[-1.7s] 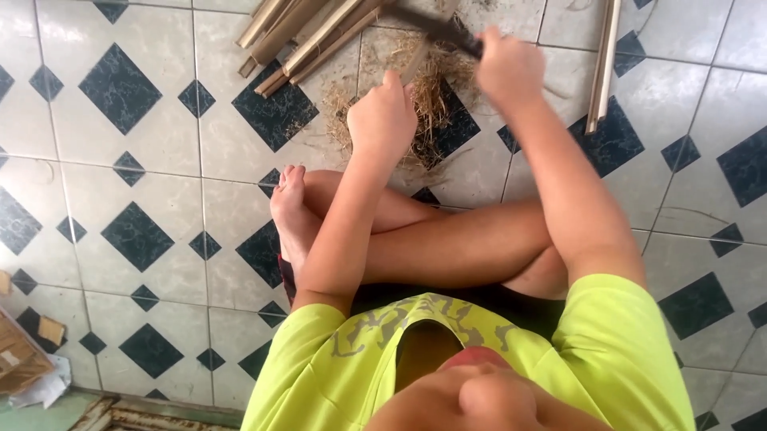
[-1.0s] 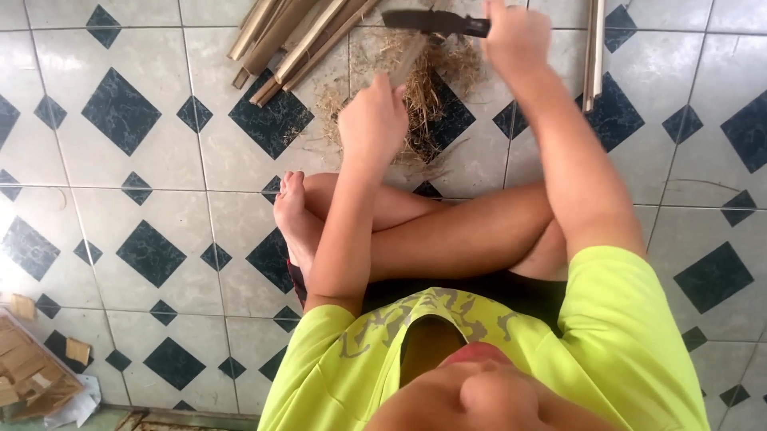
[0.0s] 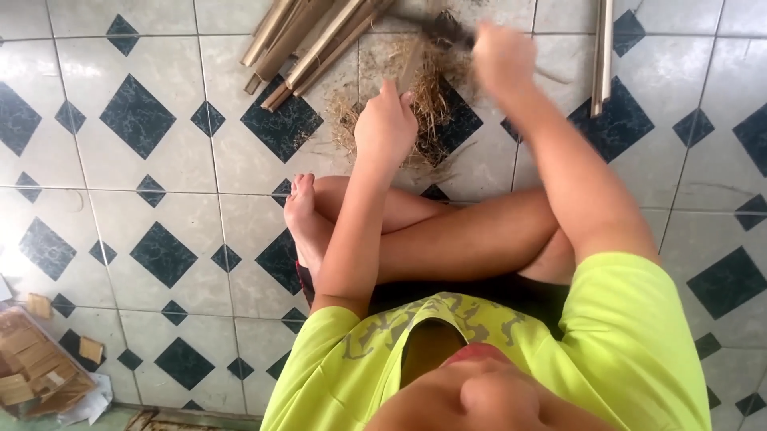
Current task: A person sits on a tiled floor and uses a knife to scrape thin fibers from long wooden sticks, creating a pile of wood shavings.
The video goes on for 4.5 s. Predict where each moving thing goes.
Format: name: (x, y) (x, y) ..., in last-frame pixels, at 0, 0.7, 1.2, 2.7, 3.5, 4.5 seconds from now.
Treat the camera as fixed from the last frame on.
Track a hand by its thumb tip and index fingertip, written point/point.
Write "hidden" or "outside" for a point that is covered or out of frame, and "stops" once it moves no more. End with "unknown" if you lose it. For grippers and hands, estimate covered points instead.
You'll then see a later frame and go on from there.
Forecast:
black-handled knife: (434, 26) (428, 38) (408, 47) (414, 0) outside outside
thin wooden strip: (417, 48) (425, 41) (428, 35) outside outside outside
left hand: (403, 98)/(395, 90) (408, 95)/(402, 99) (408, 94)/(400, 100) (380, 80)/(385, 69) (356, 69)/(358, 58) (367, 64)/(365, 59)
right hand: (486, 29)/(485, 53) (483, 41)/(489, 42) (458, 37)/(467, 39) (475, 41)/(476, 31) outside outside

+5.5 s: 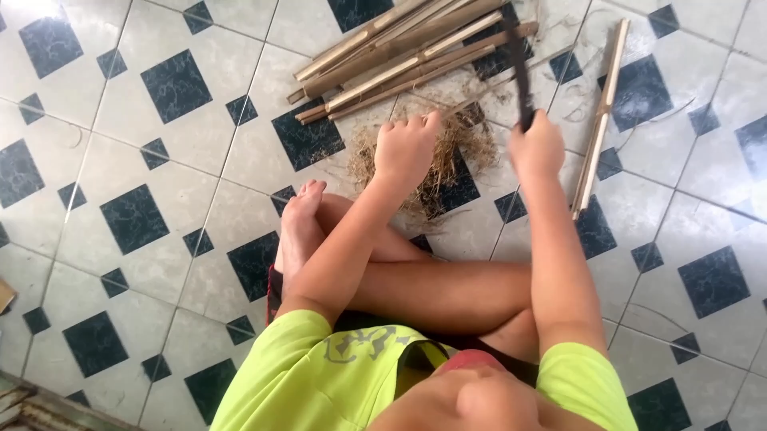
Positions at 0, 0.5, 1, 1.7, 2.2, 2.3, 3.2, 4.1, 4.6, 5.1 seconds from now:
black-handled knife: (520, 69) (493, 83) (477, 110) (489, 98) (480, 104) (470, 102) (464, 110) (491, 107) (528, 101) (553, 94)
thin wooden strip: (501, 83) (500, 74) (501, 81) (487, 91) (481, 101) (484, 96) (486, 107) (488, 104) (492, 93) (484, 88)
left hand: (423, 132)/(426, 127) (422, 136)/(429, 127) (425, 133)/(429, 125) (423, 135)/(413, 120) (435, 131)/(419, 138) (432, 131)/(417, 139) (432, 141)/(419, 141) (436, 136)/(417, 140) (417, 150)/(425, 120) (436, 135)/(422, 138)
right hand: (519, 128)/(528, 126) (504, 127)/(519, 115) (500, 139)/(504, 141) (513, 136)/(517, 135) (506, 136)/(508, 131) (494, 140)/(499, 140) (484, 152)/(488, 150) (504, 142)/(513, 150) (529, 140)/(533, 148) (539, 126)/(539, 135)

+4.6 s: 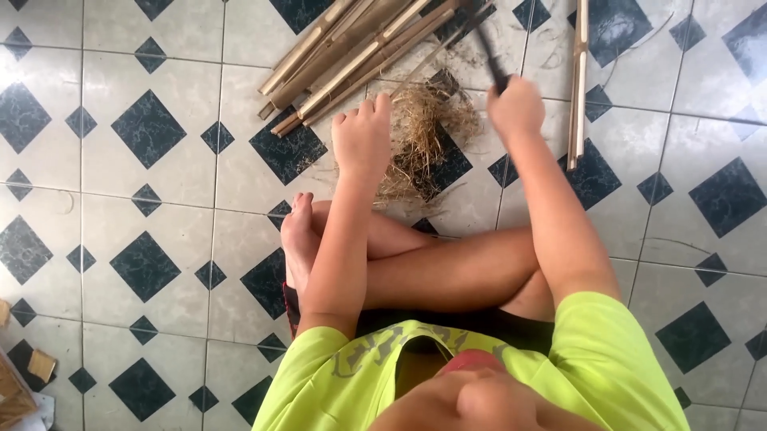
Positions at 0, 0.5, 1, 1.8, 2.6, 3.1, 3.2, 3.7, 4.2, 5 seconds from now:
black-handled knife: (487, 46) (510, 31) (482, 35) (494, 18) (429, 53) (498, 24) (501, 25) (417, 60) (490, 18) (480, 37)
thin wooden strip: (441, 48) (429, 45) (441, 53) (422, 49) (421, 54) (438, 54) (436, 58) (411, 47) (395, 46) (405, 58)
left hand: (378, 128)/(378, 95) (392, 109)/(378, 114) (378, 95)/(372, 113) (340, 104)/(346, 133) (352, 100)/(358, 129) (386, 112)/(359, 134) (386, 115)/(359, 134) (346, 115)/(351, 89) (351, 97)/(337, 113) (366, 98)/(345, 116)
right hand: (495, 88)/(502, 96) (502, 71)/(505, 80) (499, 62)/(504, 60) (503, 59)/(509, 58) (476, 54)/(483, 62) (504, 58)/(509, 57) (494, 55)/(502, 72) (464, 81)/(471, 76) (497, 54)/(502, 65) (481, 69)/(489, 77)

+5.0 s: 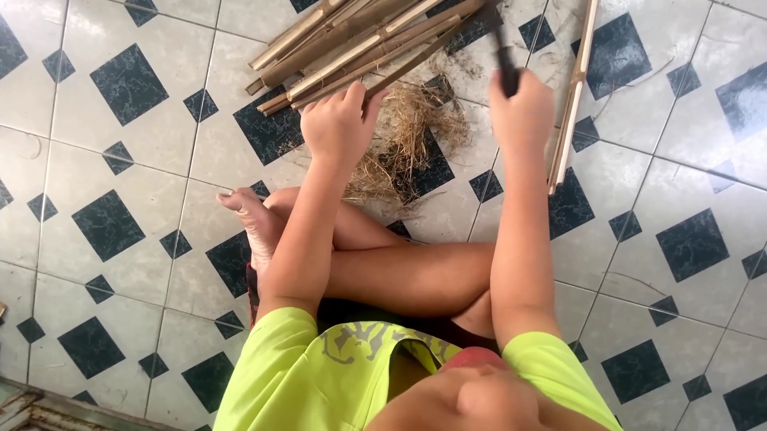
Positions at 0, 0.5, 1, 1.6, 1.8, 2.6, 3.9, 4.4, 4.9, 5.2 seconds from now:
black-handled knife: (501, 43) (473, 43) (529, 33) (473, 45) (511, 32) (462, 41) (471, 47) (517, 30) (460, 46) (433, 54)
thin wooden strip: (428, 51) (417, 45) (422, 45) (431, 50) (426, 45) (449, 55) (431, 50) (427, 46) (421, 48) (416, 56)
left hand: (382, 86)/(358, 101) (365, 88)/(356, 86) (364, 86)/(353, 91) (366, 90)/(355, 96) (362, 90)/(353, 99) (387, 107)/(378, 115) (392, 95)/(373, 106) (389, 88)/(372, 106) (386, 93)/(374, 104) (383, 96)/(371, 100)
right hand: (497, 75)/(503, 85) (488, 69)/(494, 78) (522, 59)/(528, 78) (498, 65)/(509, 67) (506, 64)/(515, 68) (479, 80)/(484, 81) (491, 80)/(498, 88) (513, 63)/(518, 65) (488, 74)/(485, 78) (473, 85)/(470, 91)

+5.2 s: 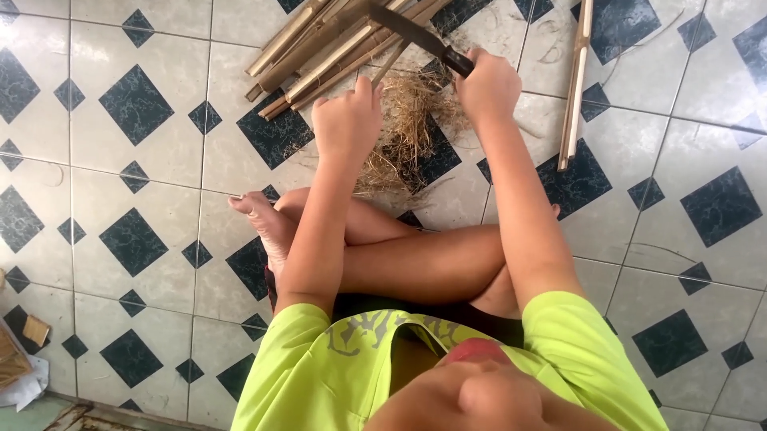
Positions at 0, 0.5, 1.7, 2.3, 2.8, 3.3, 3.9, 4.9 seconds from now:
black-handled knife: (424, 40) (418, 43) (463, 15) (421, 41) (452, 10) (457, 19) (453, 21) (466, 15)
thin wooden strip: (405, 43) (427, 48) (430, 28) (413, 27) (407, 18) (410, 23) (420, 28) (437, 17)
left hand: (375, 86)/(363, 92) (385, 93)/(376, 97) (384, 97)/(369, 106) (373, 93)/(360, 102) (363, 88)/(351, 102) (372, 88)/(355, 100) (381, 91)/(366, 104) (385, 93)/(370, 104)
right hand: (468, 68)/(465, 74) (460, 72)/(462, 73) (476, 65)/(487, 80) (460, 47)/(467, 87) (478, 40)/(485, 66) (479, 59)/(494, 57) (478, 66)/(490, 65) (475, 62)/(490, 82)

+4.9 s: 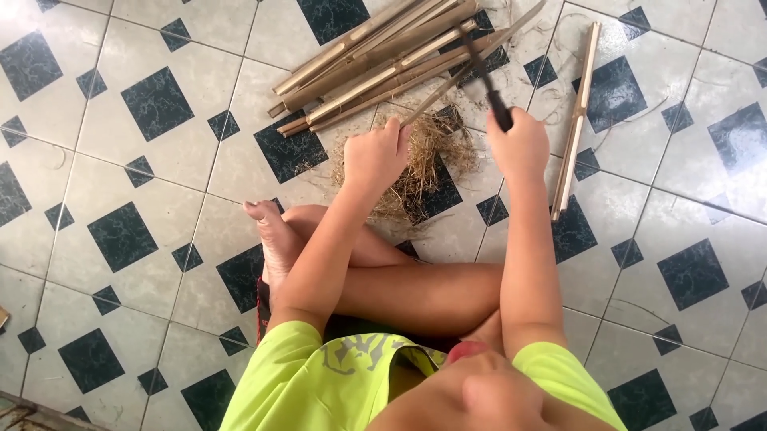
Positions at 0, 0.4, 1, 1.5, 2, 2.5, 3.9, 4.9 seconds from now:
black-handled knife: (484, 75) (467, 85) (461, 86) (476, 79) (495, 67) (465, 93) (464, 90) (482, 79)
thin wooden strip: (463, 73) (461, 78) (463, 79) (472, 77) (464, 80) (472, 76) (467, 88) (467, 85)

